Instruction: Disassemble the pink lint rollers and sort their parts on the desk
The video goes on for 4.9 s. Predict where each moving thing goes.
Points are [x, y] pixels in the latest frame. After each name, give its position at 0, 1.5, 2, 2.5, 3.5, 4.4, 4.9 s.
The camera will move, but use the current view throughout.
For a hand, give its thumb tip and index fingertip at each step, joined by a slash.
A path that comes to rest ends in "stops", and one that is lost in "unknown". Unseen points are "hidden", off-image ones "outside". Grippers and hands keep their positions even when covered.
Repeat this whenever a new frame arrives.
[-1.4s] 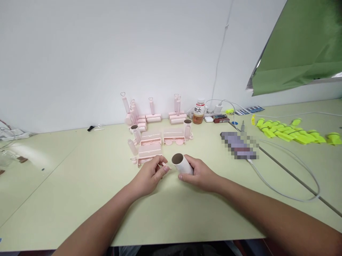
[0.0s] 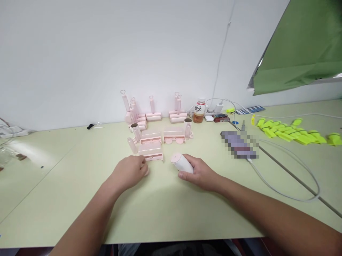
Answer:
white lint paper roll: [183, 164] [182, 159] [179, 166] [178, 171] [184, 169] [173, 168] [173, 170]
pink round end cap: hidden [160, 154] [165, 157] [169, 156] [180, 152] [174, 151] [173, 153]
pink roller housing: [153, 157] hidden hidden hidden [157, 167] [163, 172] [163, 172]
left hand: [146, 166]/[145, 170] [160, 156]/[151, 169] [163, 159]/[151, 171] [168, 170]/[161, 159] [153, 168]/[154, 168] [165, 155]/[164, 154] [164, 154]/[163, 150]
right hand: [178, 175]/[178, 166] [187, 160]/[192, 155] [182, 172]/[186, 164] [181, 177]/[175, 152] [182, 171]/[181, 152] [174, 173]/[177, 152] [174, 180]/[175, 152]

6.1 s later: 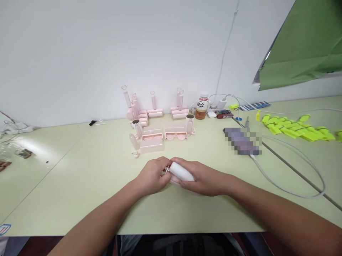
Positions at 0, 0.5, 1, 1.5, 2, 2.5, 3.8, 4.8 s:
white lint paper roll: [182, 172] [185, 174] [184, 175] [184, 171] [182, 174] [182, 175] [184, 167] [192, 158]
pink round end cap: [172, 166] [173, 170] [173, 171] [172, 167] [171, 171] [170, 172] [175, 159] hidden
pink roller housing: [176, 180] [180, 184] [179, 184] [177, 179] [176, 181] [175, 181] [177, 174] [184, 163]
translucent pink roller handle: [135, 142] [135, 142] [135, 142] [135, 142] [135, 142] [135, 142] [133, 140] [168, 166]
left hand: [166, 174]/[173, 171] [170, 179]/[173, 174] [168, 179]/[171, 169] [181, 180]/[176, 158] [181, 180]/[174, 170] [181, 179]/[174, 171] [137, 140]/[132, 138] [172, 170]/[173, 163]
right hand: [181, 185]/[169, 169] [190, 187]/[170, 168] [185, 188]/[168, 165] [182, 183]/[169, 158] [182, 188]/[167, 161] [183, 189]/[168, 162] [182, 180]/[175, 151] [189, 156]/[181, 145]

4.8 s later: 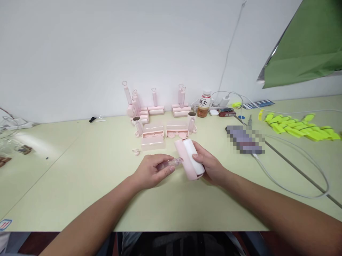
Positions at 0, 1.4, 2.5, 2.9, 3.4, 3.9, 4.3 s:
white lint paper roll: [194, 156] [190, 163] [202, 151] [200, 155] stops
pink roller housing: [185, 161] [181, 165] [192, 151] [190, 156] stops
translucent pink roller handle: [169, 164] [166, 166] [173, 150] [172, 159] [173, 160] [175, 158] [174, 156]
pink heart-loop handle plug: [137, 151] [137, 151] [155, 150] [154, 162] [157, 162] [158, 162] [157, 158]
left hand: [173, 168]/[174, 161] [174, 168]/[174, 159] [157, 146]/[154, 156] [160, 162]/[155, 173] [162, 163]/[158, 171] [161, 161]/[159, 170] [159, 156]/[159, 165]
right hand: [192, 154]/[182, 143] [183, 169]/[179, 154] [194, 152]/[192, 142] [191, 158]/[190, 146] [190, 158]/[190, 146] [191, 157]/[191, 144] [190, 155]/[190, 144]

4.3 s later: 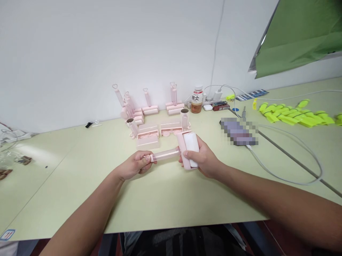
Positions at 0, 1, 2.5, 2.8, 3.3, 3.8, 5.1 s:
white lint paper roll: [192, 149] [189, 151] [175, 137] [164, 148] [165, 149] [166, 146] hidden
pink roller housing: [183, 152] [183, 153] [179, 146] [172, 154] [172, 154] [171, 152] [160, 129]
translucent pink roller handle: [166, 154] [167, 157] [185, 163] [181, 162] [182, 163] [185, 169] [167, 112]
pink heart-loop handle plug: [150, 158] [152, 160] [189, 179] [200, 181] [199, 181] [197, 182] [179, 97]
clear pink roller cover: [148, 142] [148, 142] [150, 144] [152, 138] [156, 142] [164, 144] [151, 123]
left hand: [152, 156]/[154, 165] [158, 163]/[157, 160] [146, 151]/[143, 140] [149, 144]/[154, 143] [154, 149]/[156, 141] [167, 164]/[160, 141] [147, 144]/[150, 135]
right hand: [182, 153]/[183, 142] [181, 152]/[183, 145] [178, 159]/[182, 158] [177, 164]/[181, 163] [176, 162]/[182, 162] [174, 160]/[179, 162] [169, 108]/[170, 105]

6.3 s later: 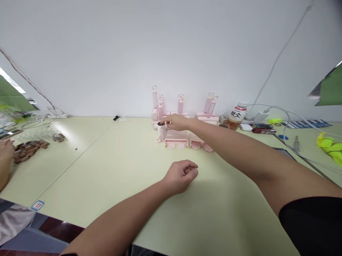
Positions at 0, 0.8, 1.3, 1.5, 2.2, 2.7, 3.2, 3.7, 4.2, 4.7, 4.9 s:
white lint paper roll: [161, 129] [186, 124] [220, 166] [220, 171] [215, 177] [215, 184] [216, 185] [220, 191] [221, 188] [226, 188] [223, 182]
pink round end cap: [181, 145] [182, 147] [186, 161] [186, 163] [196, 169] [205, 175] [207, 178] [208, 175] [214, 168] [221, 167] [228, 163]
pink round end cap: [171, 145] [171, 147] hidden hidden hidden hidden [179, 159] [179, 159] [179, 159] [178, 158] [182, 157]
left hand: [197, 171]/[198, 170] [192, 163]/[185, 148] [186, 169]/[186, 162] [186, 166]/[186, 161] [200, 175]/[194, 165] [201, 176]/[191, 175] [203, 180]/[198, 177] [197, 174]/[199, 162] [186, 165]/[187, 154] [178, 159]/[178, 153] [185, 155]/[183, 158]
right hand: [169, 126]/[160, 125] [195, 122]/[193, 124] [227, 164]/[224, 165] [223, 168]/[222, 170] [211, 176]/[208, 160] [209, 190]/[202, 172] [209, 192]/[203, 172] [211, 186]/[203, 168] [216, 179]/[209, 163] [220, 176]/[215, 166] [222, 169]/[223, 163]

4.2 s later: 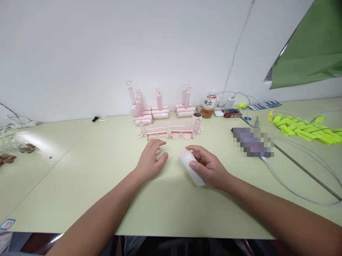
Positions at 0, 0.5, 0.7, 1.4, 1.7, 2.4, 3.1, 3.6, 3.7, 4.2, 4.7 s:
white lint paper roll: [192, 169] [195, 168] [193, 163] [190, 153] [189, 155] [189, 155] [193, 149] [196, 149] [195, 149] [192, 152] [190, 155]
pink round end cap: [184, 153] [188, 151] [194, 146] hidden hidden hidden hidden hidden hidden hidden hidden
pink round end cap: [158, 151] [159, 150] [161, 148] [170, 155] [171, 155] [173, 154] [178, 146] [182, 147] [182, 148] [178, 152] [176, 156]
left hand: [165, 155]/[167, 145] [160, 151]/[161, 146] [164, 146]/[164, 149] [170, 151]/[167, 158] [172, 155]/[170, 156] [173, 158]/[171, 153] [177, 166]/[180, 144] [176, 166]/[182, 148] [166, 153]/[168, 140] [151, 145]/[150, 141] [154, 143]/[150, 142]
right hand: [190, 162]/[185, 150] [192, 159]/[190, 151] [194, 152]/[196, 148] [199, 156]/[197, 146] [197, 160]/[195, 150] [191, 158]/[191, 152] [197, 150]/[197, 145] [200, 146]/[202, 141] [200, 146]/[202, 141] [197, 146]/[199, 143] [193, 148]/[196, 145]

